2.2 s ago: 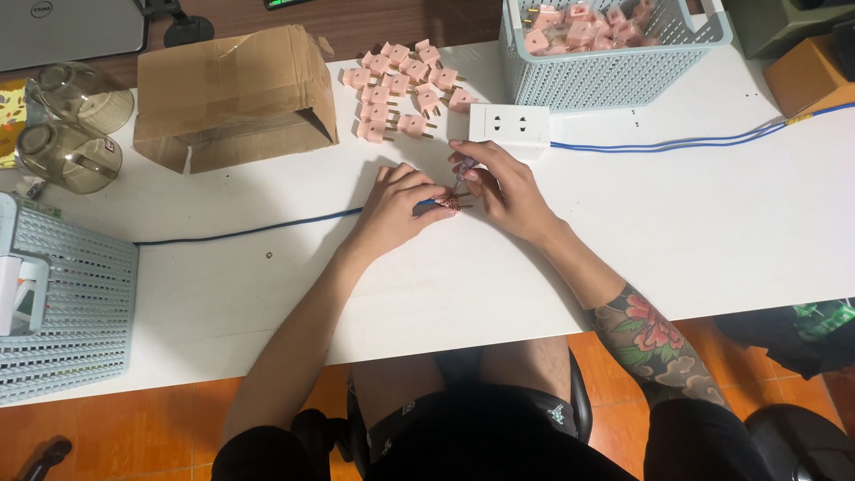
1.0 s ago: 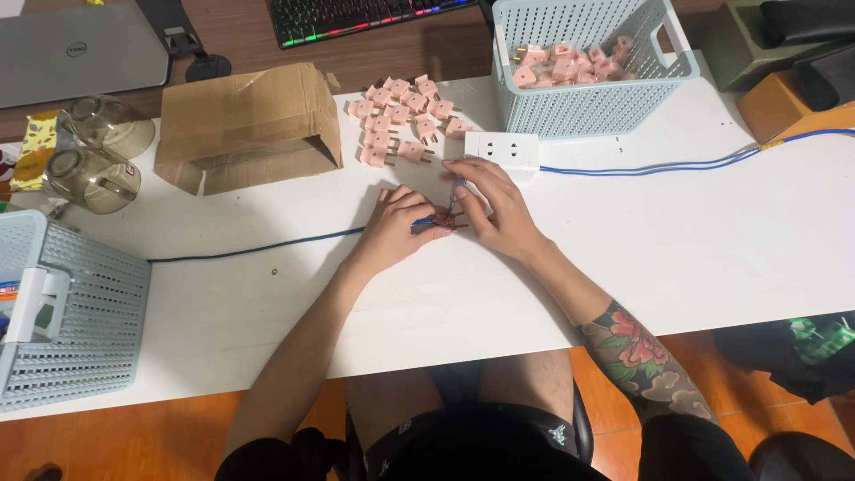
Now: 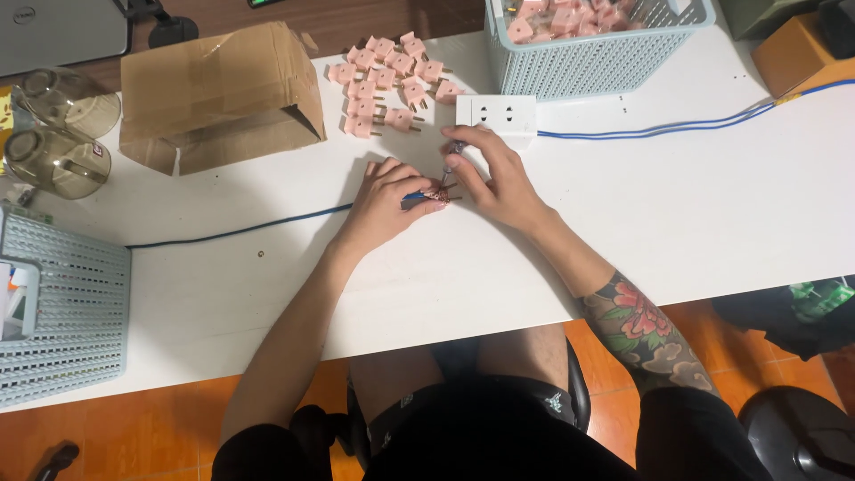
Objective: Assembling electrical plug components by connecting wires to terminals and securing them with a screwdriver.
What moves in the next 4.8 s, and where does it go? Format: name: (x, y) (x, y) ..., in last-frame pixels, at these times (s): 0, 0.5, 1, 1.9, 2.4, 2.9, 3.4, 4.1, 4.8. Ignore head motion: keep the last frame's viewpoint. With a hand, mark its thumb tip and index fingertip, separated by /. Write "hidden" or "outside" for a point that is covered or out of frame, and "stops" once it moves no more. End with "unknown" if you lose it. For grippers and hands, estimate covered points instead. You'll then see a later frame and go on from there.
small clear-handled screwdriver: (452, 158) (450, 162) (448, 163) (446, 162) (452, 163) (450, 162) (455, 162) (478, 138) (466, 151)
right hand: (448, 160)/(442, 131) (450, 162)/(436, 139) (444, 165)/(440, 143) (440, 165)/(434, 139) (436, 173)/(434, 142) (441, 167)/(434, 141) (442, 165)/(443, 141) (488, 150)/(480, 142) (486, 163)/(481, 161)

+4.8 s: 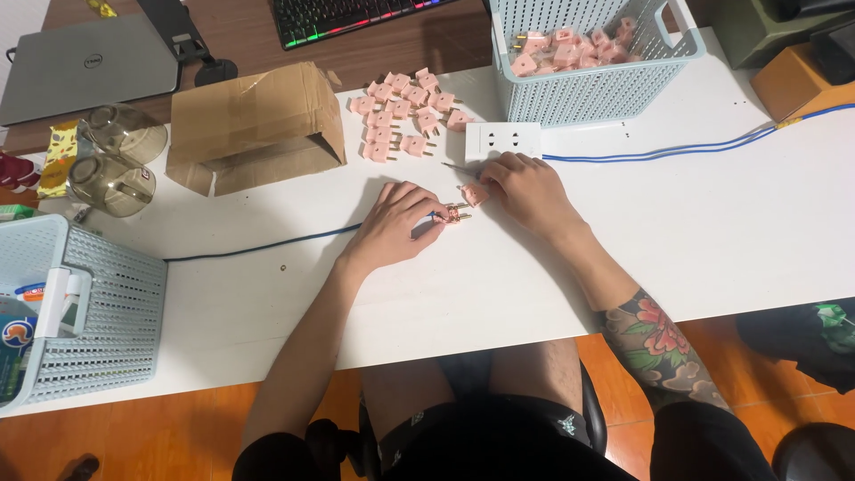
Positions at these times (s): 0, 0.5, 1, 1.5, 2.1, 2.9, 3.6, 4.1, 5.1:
left hand: (443, 229)/(444, 218) (438, 227)/(441, 218) (440, 217)/(439, 210) (441, 208)/(437, 212) (442, 208)/(439, 213) (441, 202)/(442, 200) (444, 208)/(441, 212) (441, 218)/(439, 216) (441, 215)/(438, 213)
right hand: (493, 183)/(489, 181) (465, 222)/(468, 213) (459, 215)/(463, 209) (454, 212)/(454, 209) (451, 206)/(446, 203) (450, 203)/(449, 197) (451, 208)/(452, 199) (463, 214)/(462, 208) (459, 215)/(457, 209)

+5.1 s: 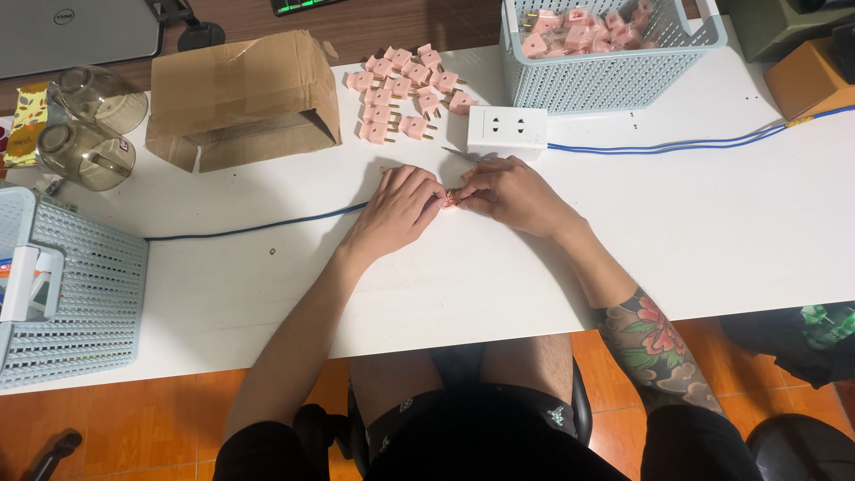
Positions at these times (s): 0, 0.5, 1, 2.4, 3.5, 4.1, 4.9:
right hand: (459, 204)/(457, 198) (455, 203)/(454, 198) (452, 205)/(452, 199) (455, 202)/(452, 199) (462, 203)/(459, 203) (463, 205)/(462, 204) (464, 191)/(464, 179)

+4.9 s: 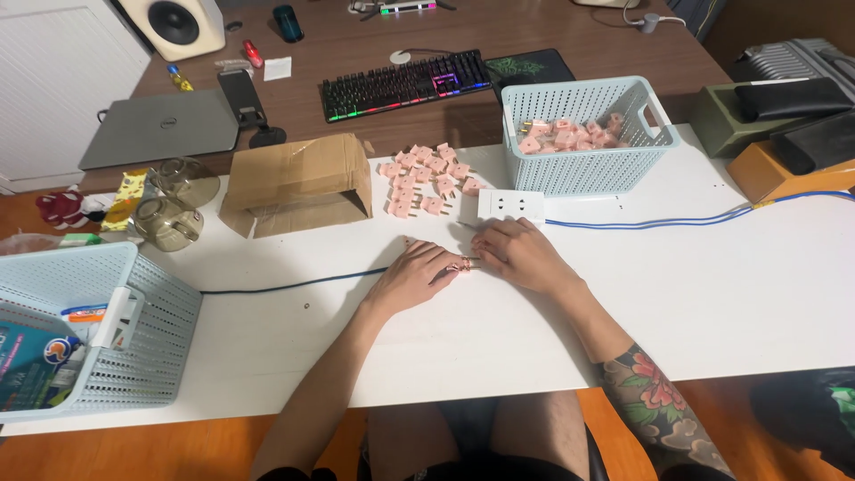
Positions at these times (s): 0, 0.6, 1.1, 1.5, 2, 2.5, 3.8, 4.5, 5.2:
small clear-handled screwdriver: (474, 228) (474, 228) (474, 228) (474, 228) (474, 228) (484, 230) (504, 211) (481, 233) (478, 238)
right hand: (475, 254)/(475, 244) (479, 251)/(478, 235) (479, 245)/(478, 227) (478, 247)/(481, 226) (499, 234)/(497, 225) (501, 237)/(505, 232) (509, 212)/(506, 185) (479, 237)/(473, 215) (470, 247)/(483, 227)

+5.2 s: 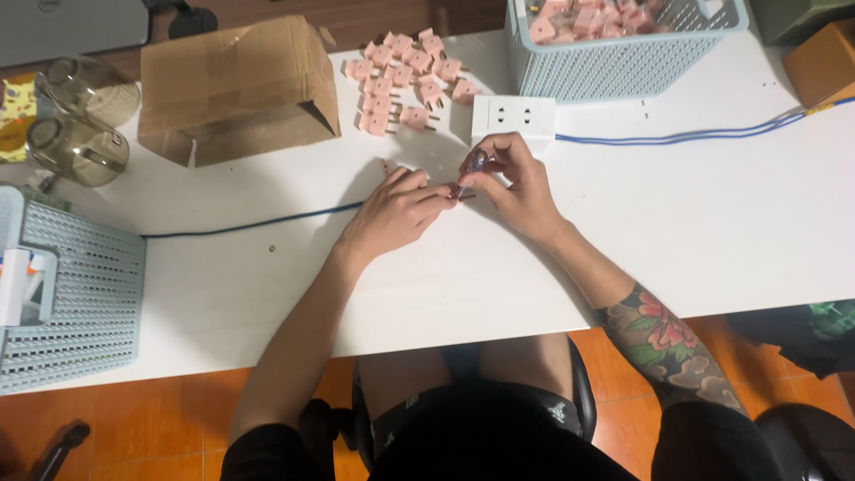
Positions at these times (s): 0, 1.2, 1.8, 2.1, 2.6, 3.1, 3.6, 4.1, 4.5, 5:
left hand: (443, 203)/(445, 210) (439, 207)/(440, 204) (438, 206)/(438, 210) (439, 208)/(440, 211) (439, 206)/(444, 206) (446, 212)/(447, 205) (449, 212)/(445, 195) (453, 210)/(454, 193) (452, 208)/(451, 194) (450, 210)/(446, 193)
right hand: (461, 179)/(478, 153) (452, 184)/(445, 156) (457, 183)/(450, 157) (454, 187)/(448, 160) (461, 180)/(452, 154) (460, 183)/(456, 156) (459, 180)/(447, 156) stops

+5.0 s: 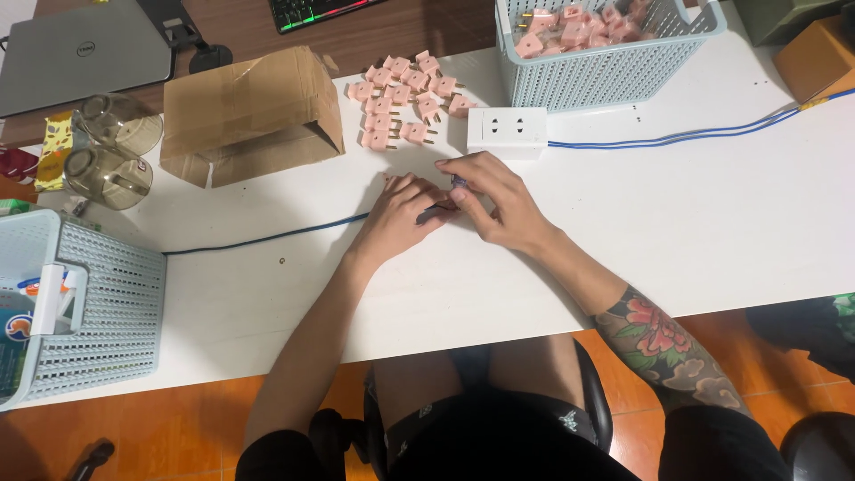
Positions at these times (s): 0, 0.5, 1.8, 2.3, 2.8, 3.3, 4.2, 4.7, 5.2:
small clear-handled screwdriver: (457, 186) (460, 184) (481, 194) (487, 182) (489, 183) (481, 193) (480, 203) (481, 203) (478, 167)
small pink cord clamp: (387, 179) (387, 179) (390, 179) (385, 175) (437, 192) (442, 199) (442, 205) stops
left hand: (450, 217)/(445, 202) (452, 218)/(440, 205) (393, 183)/(394, 171) (396, 181)/(387, 162) (442, 207)/(440, 179) (459, 214)/(456, 188) (459, 221)/(456, 193) (457, 221)/(454, 195) (458, 219)/(451, 197)
right hand: (449, 191)/(437, 167) (445, 192)/(443, 166) (465, 202)/(480, 200) (469, 188)/(478, 182) (472, 184)/(476, 182) (468, 197)/(478, 200) (473, 207)/(474, 209) (472, 208)/(470, 203) (471, 174)/(467, 156)

